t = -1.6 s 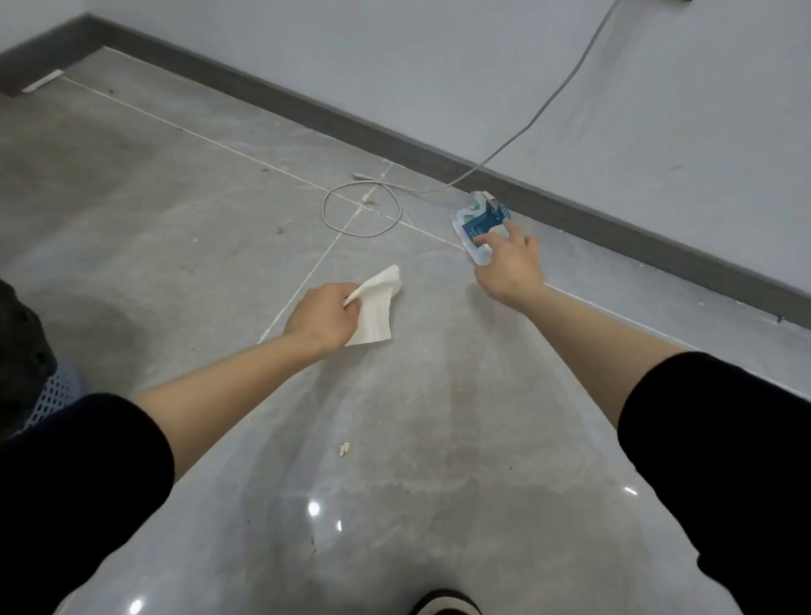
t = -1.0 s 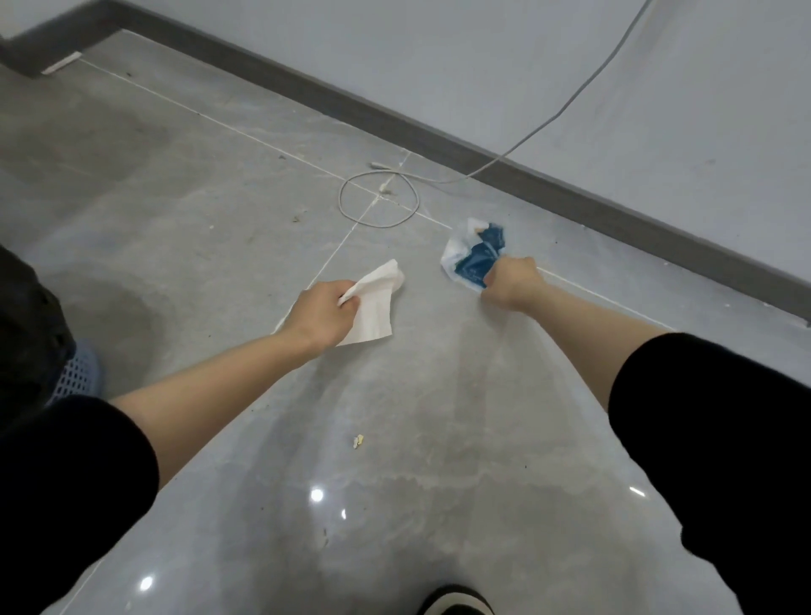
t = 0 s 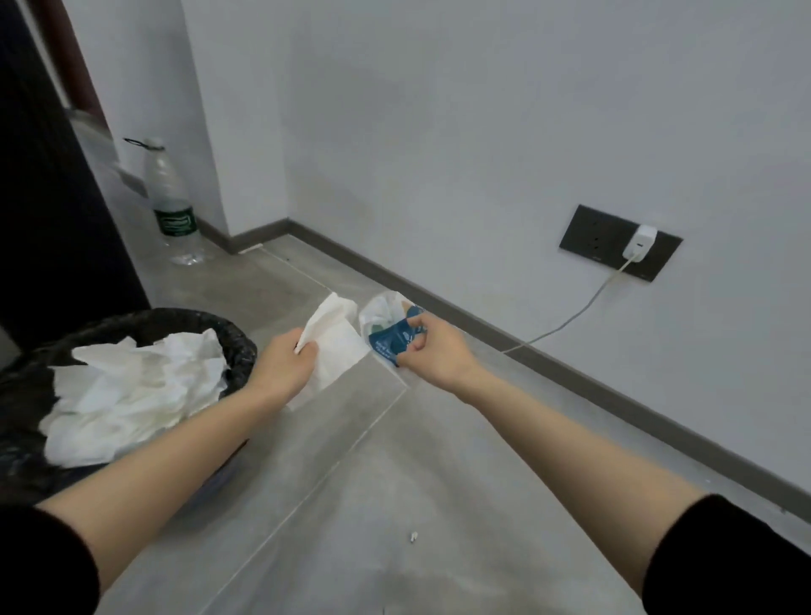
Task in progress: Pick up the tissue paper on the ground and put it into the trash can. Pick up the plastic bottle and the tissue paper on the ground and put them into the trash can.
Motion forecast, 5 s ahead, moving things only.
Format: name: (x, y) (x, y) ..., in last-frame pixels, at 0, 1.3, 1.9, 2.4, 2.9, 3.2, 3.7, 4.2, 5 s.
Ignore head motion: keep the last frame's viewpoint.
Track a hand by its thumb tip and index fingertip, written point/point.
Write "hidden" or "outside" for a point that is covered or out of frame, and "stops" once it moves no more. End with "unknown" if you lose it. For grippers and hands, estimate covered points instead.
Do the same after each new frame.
white folded tissue: (329, 342) (75, 384) hidden hidden hidden hidden hidden hidden hidden
blue and white plastic tissue wrapper: (390, 330) (106, 367) (123, 419) (137, 435) (108, 403) (139, 394) stops
left hand: (306, 343)/(313, 357) (90, 388)/(84, 397) (31, 434)/outside (29, 424)/outside (37, 382)/(21, 338) (103, 333)/(94, 286) (415, 285)/(411, 242) (697, 372)/(687, 328) (693, 519)/(688, 489)
right hand: (399, 356)/(405, 323) (137, 380)/(109, 333) (151, 433)/(110, 396) (142, 449)/(137, 426) (148, 379)/(120, 388) (236, 342)/(211, 348) (520, 342)/(488, 332) (767, 453)/(719, 431) outside

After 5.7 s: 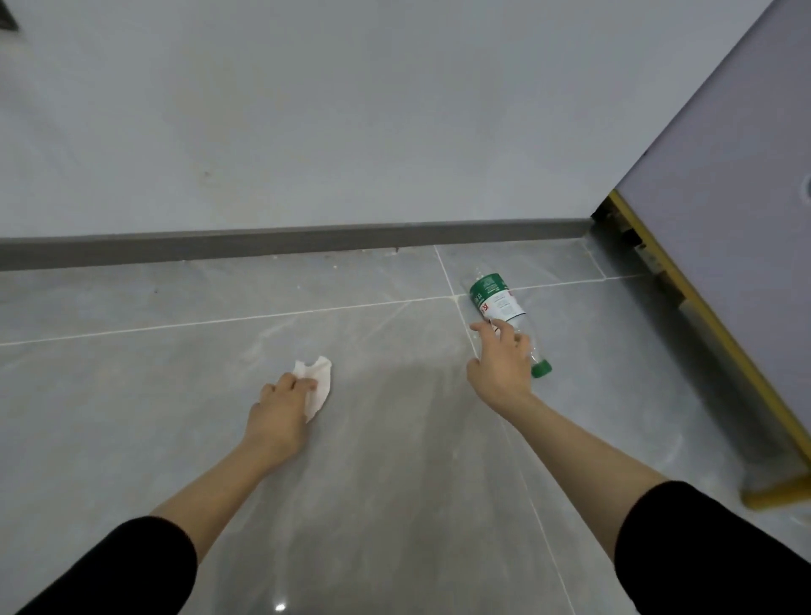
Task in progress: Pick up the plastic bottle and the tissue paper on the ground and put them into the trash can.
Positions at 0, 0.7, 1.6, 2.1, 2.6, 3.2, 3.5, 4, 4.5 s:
white crumpled tissue: (314, 384) (381, 360) (226, 298) hidden hidden hidden hidden hidden hidden
clear water bottle with green cap: (504, 316) (508, 308) (371, 291) hidden hidden hidden hidden hidden hidden
left hand: (300, 411)/(311, 378) (374, 376)/(384, 359) (223, 319)/(234, 305) outside unknown
right hand: (482, 360)/(477, 322) (507, 371)/(514, 323) (395, 293)/(392, 285) outside unknown

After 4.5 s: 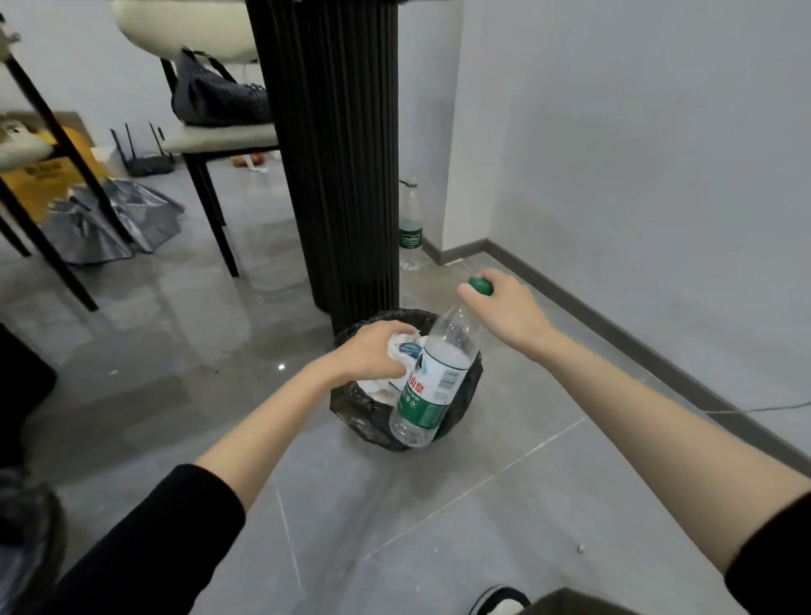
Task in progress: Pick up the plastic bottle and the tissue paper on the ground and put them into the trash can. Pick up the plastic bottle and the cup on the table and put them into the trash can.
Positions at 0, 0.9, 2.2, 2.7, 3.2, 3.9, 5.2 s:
white crumpled tissue: (385, 365) (372, 376) (372, 376) (372, 376) hidden hidden hidden
clear water bottle with green cap: (438, 369) outside outside outside stops
left hand: (399, 367)/(413, 329) (10, 514)/outside (6, 580)/outside outside outside (352, 131)/(342, 105) unknown
right hand: (461, 286)/(475, 300) (118, 418)/(131, 419) (162, 525)/(159, 519) (149, 480)/(138, 473) (164, 310)/(165, 285) (398, 159)/(391, 148) unknown

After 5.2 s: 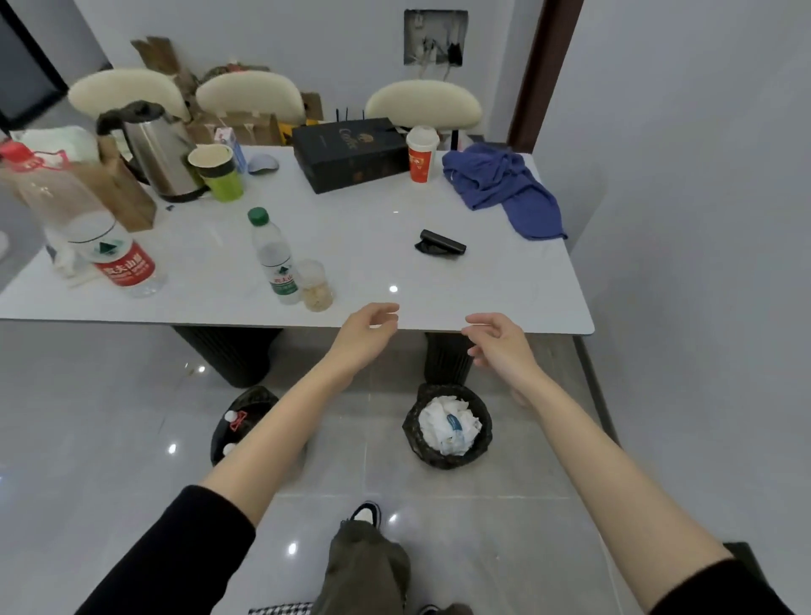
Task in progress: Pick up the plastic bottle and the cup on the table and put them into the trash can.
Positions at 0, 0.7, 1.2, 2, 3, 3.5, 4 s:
clear water bottle with green cap: (275, 259) (275, 259) (278, 252) (210, 336) (210, 450) (233, 438) (238, 441)
translucent plastic cup with food scraps: (313, 287) (313, 287) (310, 283) (283, 364) (255, 411) (251, 420) (241, 424)
left hand: (393, 321)/(400, 305) (255, 278)/(229, 258) (278, 255)/(267, 229) (215, 337)/(191, 316) (211, 445)/(192, 439) (228, 429)/(214, 422) (232, 452)/(215, 439)
right hand: (469, 328)/(466, 320) (339, 296)/(343, 276) (295, 283)/(307, 252) (269, 358)/(283, 328) (251, 419)/(258, 395) (260, 427)/(247, 411) (252, 433)/(245, 426)

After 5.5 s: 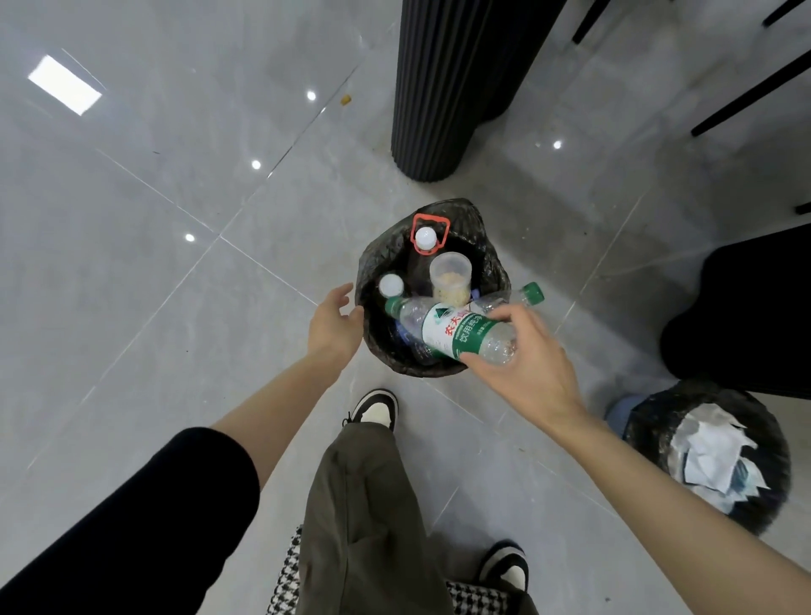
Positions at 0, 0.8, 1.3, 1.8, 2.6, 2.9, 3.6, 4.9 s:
clear water bottle with green cap: (452, 330) (422, 326) outside stops
beige trash can with black liner and bottles: (432, 289) (432, 289) (434, 291) (436, 298) (639, 415) (782, 560) outside hidden
left hand: (356, 304)/(347, 281) (352, 302)/(344, 279) (367, 274)/(355, 249) (364, 275)/(375, 255) (609, 420)/(609, 377) outside outside unknown
right hand: (465, 356)/(488, 315) (425, 337)/(439, 290) (478, 358)/(493, 351) (470, 361)/(486, 352) (778, 596)/(782, 561) outside unknown

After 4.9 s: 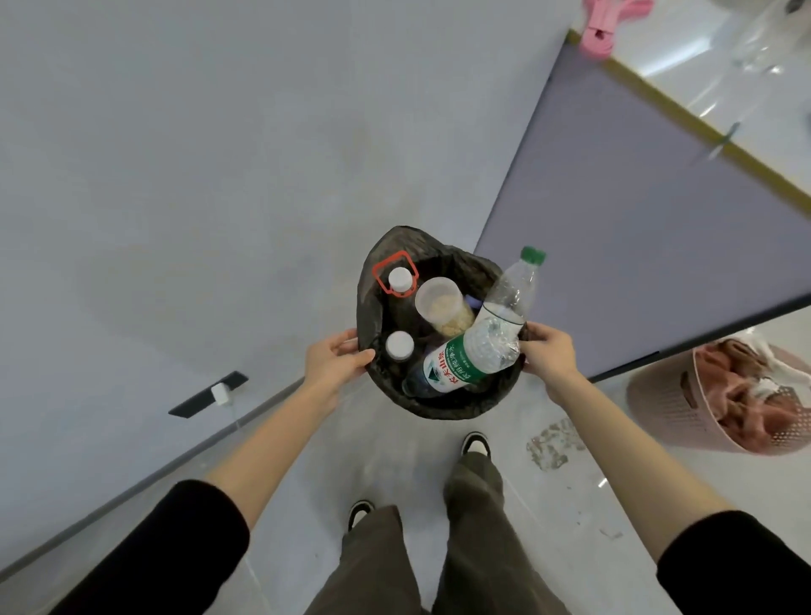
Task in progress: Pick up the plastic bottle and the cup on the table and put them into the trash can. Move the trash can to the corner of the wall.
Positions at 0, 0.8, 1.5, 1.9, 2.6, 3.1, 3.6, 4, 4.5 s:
beige trash can with black liner and bottles: (440, 327) (493, 256) (467, 295) (463, 304) (467, 306) (462, 299) stops
left hand: (373, 358)/(363, 335) (469, 290)/(450, 281) (451, 322)/(439, 318) (449, 330)/(439, 326) (456, 331)/(443, 318) (452, 324)/(439, 320) (445, 339)/(427, 335) (400, 471)/(376, 471) outside
right hand: (513, 345)/(507, 329) (553, 252)/(544, 246) (512, 295)/(505, 289) (505, 300)/(496, 294) (505, 304)/(496, 300) (513, 310)/(509, 306) (482, 299)/(472, 300) (429, 372)/(415, 374) outside

